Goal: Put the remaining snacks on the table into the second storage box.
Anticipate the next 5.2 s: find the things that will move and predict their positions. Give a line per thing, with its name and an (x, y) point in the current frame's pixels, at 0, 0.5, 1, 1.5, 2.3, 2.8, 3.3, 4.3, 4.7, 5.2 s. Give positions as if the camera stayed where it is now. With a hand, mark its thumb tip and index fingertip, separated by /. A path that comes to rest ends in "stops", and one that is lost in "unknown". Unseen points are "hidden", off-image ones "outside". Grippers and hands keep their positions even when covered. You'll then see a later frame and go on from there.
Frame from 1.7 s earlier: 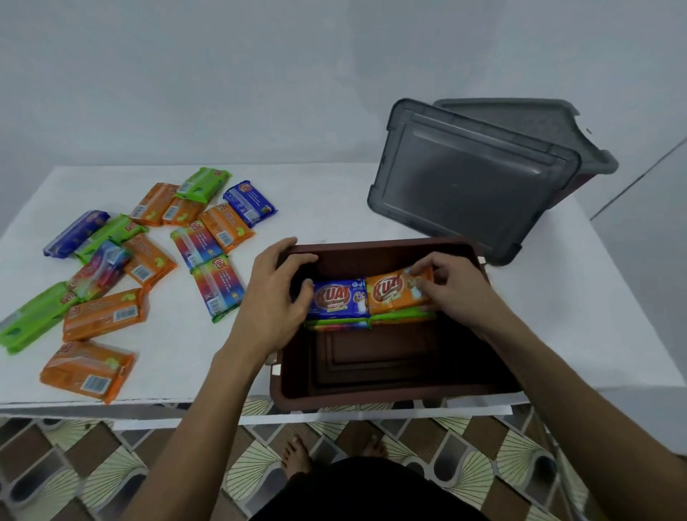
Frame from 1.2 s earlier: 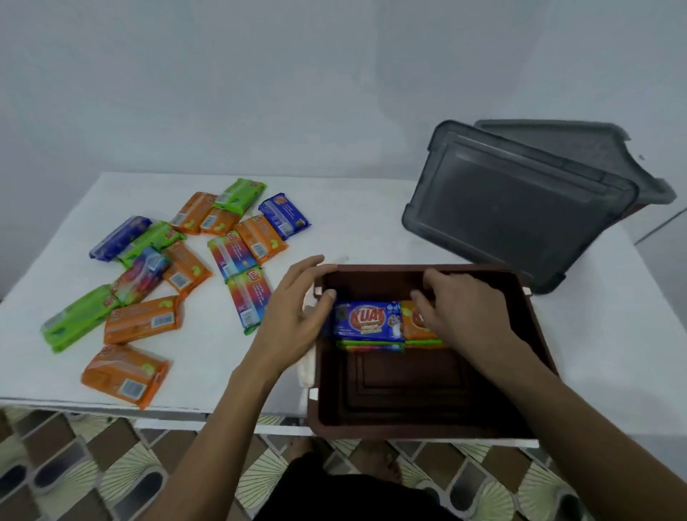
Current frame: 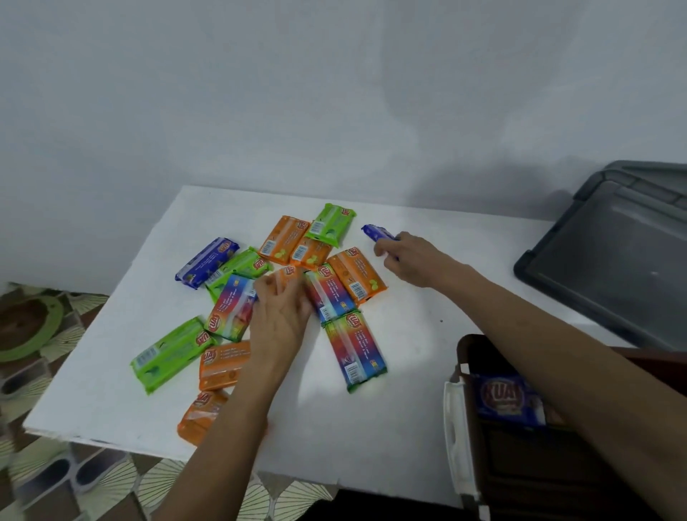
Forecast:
blue snack packet: (380, 236) (549, 298) (513, 392) (511, 400) (511, 400) (511, 400) (511, 400) (511, 400) hidden hidden
orange snack packet: (283, 279) (426, 294) (545, 360) (638, 399) (607, 425) (597, 427) (597, 427) (597, 427) (597, 427) hidden
rainbow snack packet: (355, 349) (355, 349) (355, 349) (355, 349) (355, 349) (345, 349) (349, 333) (525, 388) (515, 398) (515, 398)
orange snack packet: (225, 365) (225, 365) (225, 365) (225, 365) (225, 365) (250, 358) (258, 341) (455, 329) (496, 338) (627, 402)
left hand: (307, 293)/(304, 275) (418, 302)/(393, 244) (514, 366)/(497, 325) (612, 416)/(568, 329) (485, 368)/(478, 338) (260, 384)/(258, 351) (266, 368)/(267, 329) (459, 345)/(443, 313) (497, 352)/(485, 315) (516, 372)/(503, 341)
right hand: (386, 255)/(380, 252) (584, 295)/(566, 281) (546, 409)/(528, 376) (642, 388)/(634, 369) (597, 387)/(604, 373) (338, 374)/(323, 342) (363, 349)/(341, 326) (569, 409)/(551, 391) (594, 391)/(583, 353) (668, 412)/(659, 404)

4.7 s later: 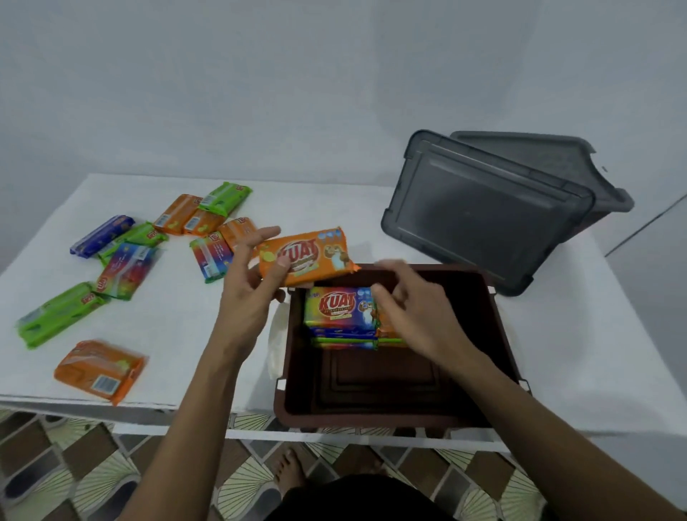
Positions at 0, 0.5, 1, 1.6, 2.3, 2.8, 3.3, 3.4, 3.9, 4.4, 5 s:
orange snack packet: (306, 256) (421, 303) (402, 308) stops
rainbow snack packet: (213, 256) (213, 256) (213, 256) (204, 255) (192, 250) (315, 281) (342, 365) (345, 364) (346, 369) stops
orange snack packet: (101, 371) (101, 371) (101, 371) (99, 375) (79, 312) (205, 257) (308, 284) (310, 286) (353, 302) (414, 363) (411, 370)
left hand: (285, 255)/(278, 230) (320, 280)/(322, 262) (304, 291)/(312, 276) (109, 397)/(115, 352) (67, 307)/(88, 299) (191, 258)/(185, 240) (293, 281)/(283, 265) (295, 280)/(287, 265) (339, 294)/(332, 271) (329, 312)/(328, 298) (304, 305)/(310, 296)
right hand: (374, 286)/(373, 261) (440, 303)/(431, 296) (420, 302)/(424, 286) (194, 278)/(192, 244) (200, 259)/(190, 243) (333, 281)/(325, 267) (361, 368)/(347, 357) (367, 369)/(351, 353) (390, 313)/(390, 289) (429, 367)/(419, 359) (361, 318)/(362, 313)

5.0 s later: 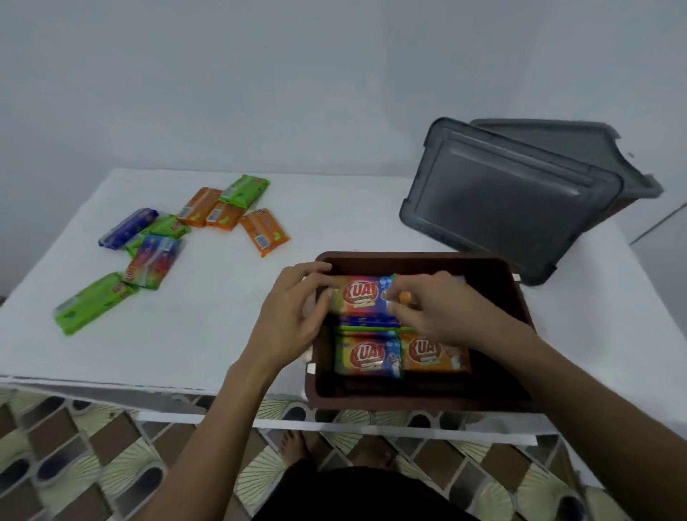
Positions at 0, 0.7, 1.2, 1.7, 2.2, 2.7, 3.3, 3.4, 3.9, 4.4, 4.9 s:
orange snack packet: (264, 231) (255, 223) (299, 209) (382, 336) (367, 351) stops
rainbow snack packet: (152, 260) (160, 251) (227, 241) (328, 272) (333, 278) (439, 337) (436, 350) stops
green snack packet: (245, 190) (245, 190) (245, 190) (245, 190) (245, 190) (245, 190) (245, 190) (245, 190) (238, 189) (247, 187) (373, 249)
green snack packet: (158, 231) (158, 231) (158, 231) (158, 231) (158, 231) (158, 231) (158, 231) (158, 231) (163, 230) (178, 233) (276, 231)
left hand: (330, 292)/(335, 283) (168, 264)/(146, 249) (206, 226)/(226, 226) (319, 272)/(318, 249) (322, 276)/(327, 256) (356, 288)/(360, 266) (330, 294)/(341, 285) (299, 281)/(311, 275) (158, 247)/(160, 240) (183, 242)/(174, 208) (265, 251)/(252, 216)
right hand: (387, 304)/(386, 300) (259, 257)/(256, 244) (315, 203)/(302, 192) (409, 328)/(390, 319) (388, 333)/(387, 331) (464, 333)/(459, 326) (419, 314)/(428, 312) (389, 277)/(399, 279) (228, 202)/(224, 178) (245, 188)/(235, 178) (387, 246)/(370, 232)

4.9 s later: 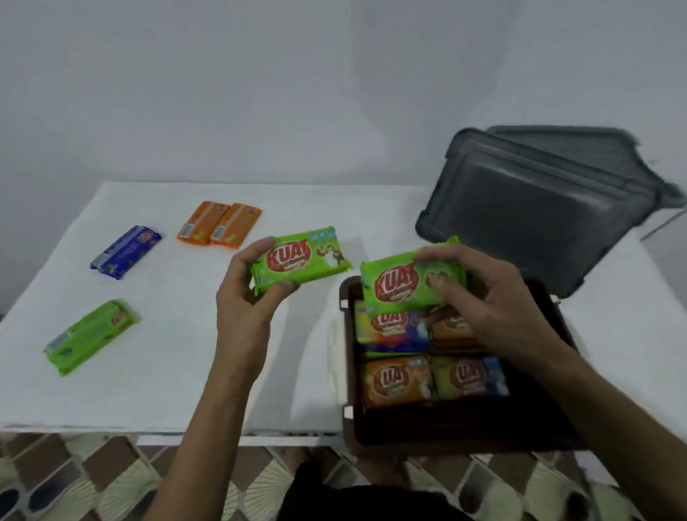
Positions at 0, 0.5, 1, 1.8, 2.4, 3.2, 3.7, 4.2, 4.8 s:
green snack packet: (412, 279) (402, 382) (392, 392) stops
green snack packet: (299, 259) (363, 304) (445, 337) (476, 380) (480, 377) (485, 374) stops
orange snack packet: (236, 224) (236, 224) (236, 224) (236, 224) (228, 224) (338, 212) (437, 367) (397, 370) (383, 368)
blue snack packet: (126, 251) (126, 251) (126, 251) (126, 251) (124, 244) (222, 244) (355, 291) stops
left hand: (293, 284)/(275, 245) (350, 324)/(344, 286) (431, 356)/(428, 306) (367, 332)/(371, 313) (135, 269)/(141, 257) (232, 250)/(190, 210) (367, 312)/(331, 281) (359, 310)/(331, 279) (360, 310)/(330, 277)
right hand: (431, 278)/(414, 265) (424, 379)/(408, 360) (474, 347)/(464, 323) (471, 347)/(473, 342) (215, 251)/(229, 216) (355, 197)/(343, 185) (461, 364)/(438, 355) (433, 379)/(405, 365) (385, 409)/(384, 357)

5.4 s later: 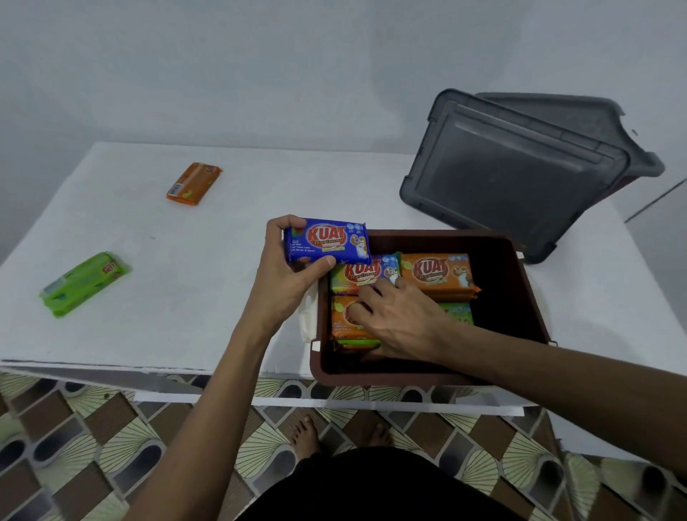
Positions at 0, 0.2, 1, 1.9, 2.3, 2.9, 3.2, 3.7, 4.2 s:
blue snack packet: (327, 242) (327, 240) (396, 261) (447, 321) stops
orange snack packet: (193, 183) (193, 183) (193, 183) (193, 183) (193, 183) (187, 179) (230, 176) (420, 288) (368, 313)
green snack packet: (84, 283) (84, 283) (84, 283) (84, 283) (84, 283) (100, 266) (120, 206) (336, 231) (339, 238)
left hand: (330, 253)/(303, 223) (329, 253)/(303, 222) (389, 271)/(367, 230) (340, 270)/(344, 262) (155, 282)/(155, 268) (110, 277)/(95, 242) (141, 223)/(124, 184) (324, 253)/(308, 225) (328, 256)/(311, 227)
right hand: (370, 354)/(365, 307) (368, 351)/(364, 305) (426, 261)/(413, 241) (422, 259)/(437, 259) (209, 198)/(208, 175) (190, 195)/(181, 185) (231, 162)/(216, 154) (453, 290)/(433, 274) (397, 315)/(384, 297)

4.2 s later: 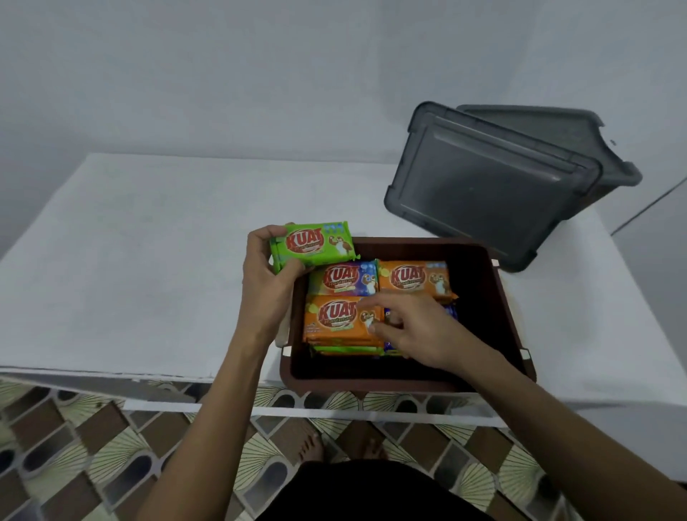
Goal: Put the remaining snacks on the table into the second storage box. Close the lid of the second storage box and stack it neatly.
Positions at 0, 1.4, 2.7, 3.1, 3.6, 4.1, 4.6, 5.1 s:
green snack packet: (313, 245) (422, 321) (422, 321) hidden hidden hidden hidden hidden
gray plastic box lid: (492, 185) (492, 185) (402, 229) (379, 286) (381, 305) (383, 301) (381, 302) (436, 281)
brown storage box: (405, 317) (405, 317) (405, 317) (405, 317) (405, 317) (405, 317) (391, 348) (453, 326)
left hand: (302, 262)/(286, 234) (337, 277)/(340, 267) (327, 170)/(340, 185) (304, 262)/(296, 234) (303, 292)/(294, 255) (304, 292)/(285, 278) (314, 293)/(305, 276) (379, 265)/(379, 247)
right hand: (371, 322)/(359, 303) (452, 276)/(454, 259) (564, 201)/(523, 209) (495, 279)/(487, 238) (496, 297)/(482, 267) (498, 300)/(509, 277) (488, 304)/(499, 266) (557, 270)/(562, 240)

